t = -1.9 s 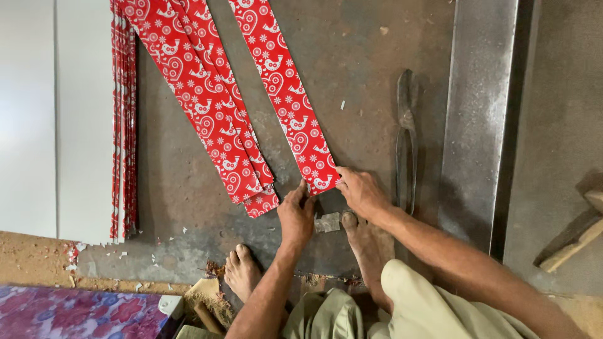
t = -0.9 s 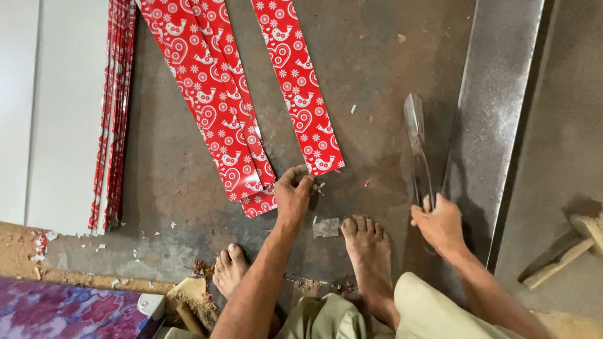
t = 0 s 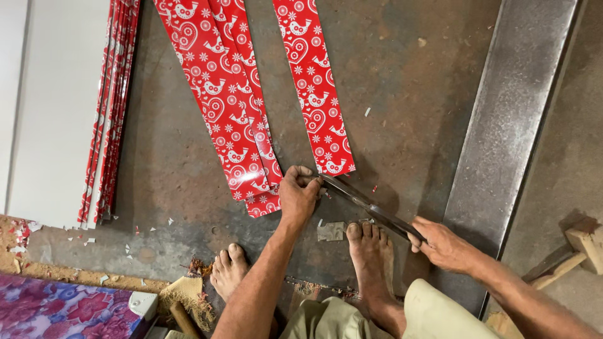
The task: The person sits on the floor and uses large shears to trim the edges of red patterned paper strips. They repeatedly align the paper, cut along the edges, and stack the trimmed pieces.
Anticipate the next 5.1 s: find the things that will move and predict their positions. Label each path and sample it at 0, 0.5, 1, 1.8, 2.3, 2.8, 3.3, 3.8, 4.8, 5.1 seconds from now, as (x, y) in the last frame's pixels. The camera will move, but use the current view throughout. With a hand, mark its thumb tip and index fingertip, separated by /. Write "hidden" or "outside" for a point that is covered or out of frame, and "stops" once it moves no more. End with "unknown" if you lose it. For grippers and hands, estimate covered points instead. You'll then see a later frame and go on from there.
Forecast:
large metal shears: (371, 208) (370, 207) (367, 204) (430, 170) stops
red patterned paper strip: (315, 87) (314, 87) (311, 81) (306, 64) (307, 70) (312, 82) (314, 86) (317, 94) (310, 81) (309, 92)
small gray metal template: (331, 231) (331, 231) (331, 231) (329, 225) (403, 199) (365, 185) (405, 178) (370, 186) hidden hidden
left hand: (320, 179)/(311, 175) (319, 178)/(310, 177) (318, 178)/(309, 179) (308, 158)/(309, 164) (329, 170)/(326, 172) (342, 177)/(339, 171) (347, 174)/(342, 169) (348, 178)/(344, 171) (354, 184)/(351, 174) (335, 148)/(331, 144)
right hand: (410, 238)/(414, 239) (398, 233)/(407, 240) (392, 228)/(410, 234) (328, 233)/(318, 220) (395, 171)/(385, 164) (360, 191)/(365, 182) (397, 179)/(395, 165) (374, 186)/(369, 179) (363, 187)/(360, 182) (360, 201)/(363, 180)

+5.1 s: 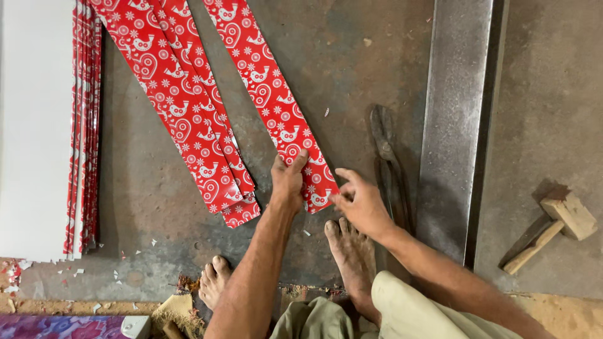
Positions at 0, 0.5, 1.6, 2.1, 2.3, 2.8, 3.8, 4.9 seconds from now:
large metal shears: (387, 160) (387, 160) (393, 181) (383, 187) (382, 186) (382, 186) (373, 194) (318, 228)
red patterned paper strip: (271, 102) (270, 111) (269, 71) (277, 67) (276, 68) (277, 71) (277, 78) (259, 133)
left hand: (304, 151)/(300, 148) (321, 199)/(322, 192) (341, 154)/(339, 143) (353, 146)/(351, 135) (352, 146)/(350, 135) (351, 148)/(349, 136) (320, 144)/(316, 138) (253, 198)/(252, 188)
right hand: (332, 199)/(333, 178) (339, 209)/(334, 186) (397, 242)/(398, 233) (388, 254)/(385, 249) (389, 252)/(385, 248) (390, 252)/(386, 247) (386, 254)/(386, 252) (371, 243)/(354, 236)

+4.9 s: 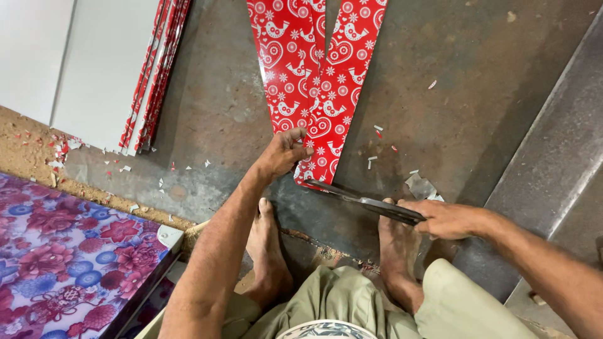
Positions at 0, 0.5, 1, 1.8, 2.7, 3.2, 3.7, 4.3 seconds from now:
large metal shears: (366, 202) (365, 201) (363, 201) (435, 201) (357, 180) stops
red patterned paper strip: (343, 85) (338, 90) (341, 90) (449, 9) (425, 169) (281, 67) outside (84, 70)
red patterned paper strip: (283, 66) (283, 66) (283, 66) (283, 66) (283, 66) (283, 66) (283, 66) (272, 10)
left hand: (313, 151)/(314, 140) (314, 152)/(316, 140) (313, 152)/(314, 142) (343, 48)/(350, 39) (349, 128)/(358, 104) (281, 78)/(286, 48) (113, 76)/(113, 59) (272, 93)/(260, 85)
right hand: (421, 233)/(401, 221) (412, 231)/(394, 213) (414, 218)/(404, 212) (460, 248)/(457, 233) (376, 195)/(357, 194) (396, 171)/(406, 176) (319, 137)/(323, 123) (305, 148)/(304, 142)

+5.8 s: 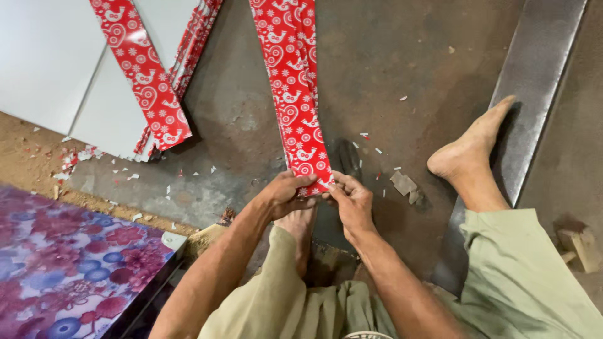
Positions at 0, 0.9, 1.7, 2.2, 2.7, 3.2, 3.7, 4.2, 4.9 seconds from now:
large metal shears: (349, 165) (349, 165) (349, 165) (363, 207) (393, 198) (382, 193) (378, 191) (372, 195) (324, 200)
red patterned paper strip: (290, 94) (296, 107) (295, 90) (307, 89) (327, 75) (328, 79) (325, 80) (321, 86) (236, 105)
small gray metal template: (403, 183) (337, 184) (329, 245) (327, 239) stops
left hand: (312, 176)/(316, 176) (314, 180)/(317, 181) (316, 174)/(317, 172) (327, 162)/(330, 162) (353, 150)/(356, 148) (354, 151)/(356, 146) (353, 152)/(355, 148) (336, 146)/(338, 143) (245, 172)/(247, 164)
right hand: (328, 187)/(326, 176) (346, 188)/(341, 178) (331, 252)/(328, 240) (361, 236)/(373, 230) (381, 265)/(379, 254) (370, 260)/(365, 251) (372, 253)/(367, 250) (369, 251)/(365, 250) (381, 223)/(361, 222)

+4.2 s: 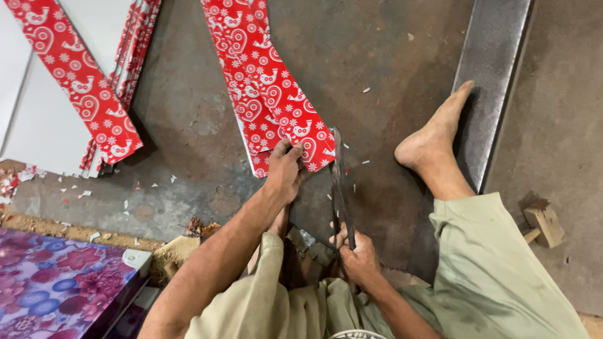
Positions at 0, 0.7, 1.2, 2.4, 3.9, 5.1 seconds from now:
large metal shears: (340, 191) (283, 200) (263, 197) (287, 201) (332, 172) (332, 172)
red patterned paper strip: (269, 85) (214, 108) (219, 116) (227, 111) (145, 32) (236, 59)
left hand: (302, 144)/(304, 140) (210, 176)/(212, 168) (213, 175)/(216, 167) (226, 162)/(229, 155) (259, 186)/(257, 168) (251, 147)/(234, 125)
right hand: (343, 246)/(338, 245) (352, 218)/(333, 218) (333, 206)/(301, 194) (326, 220)/(337, 227) (312, 164)/(309, 157) (280, 170)/(281, 158)

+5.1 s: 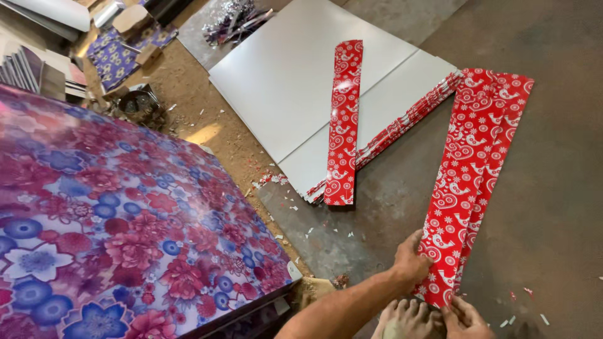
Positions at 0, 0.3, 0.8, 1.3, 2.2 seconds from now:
red patterned paper strip: (459, 184) (458, 185) (464, 189) (468, 195) (461, 191)
left hand: (432, 259)/(424, 231) (427, 257)/(428, 228) (433, 258)/(432, 261) (432, 254)/(436, 246) (439, 276)/(436, 259)
right hand: (444, 297)/(450, 286) (448, 301)/(455, 288) (464, 305)/(463, 303) (495, 316)/(492, 312) (451, 311)/(457, 292)

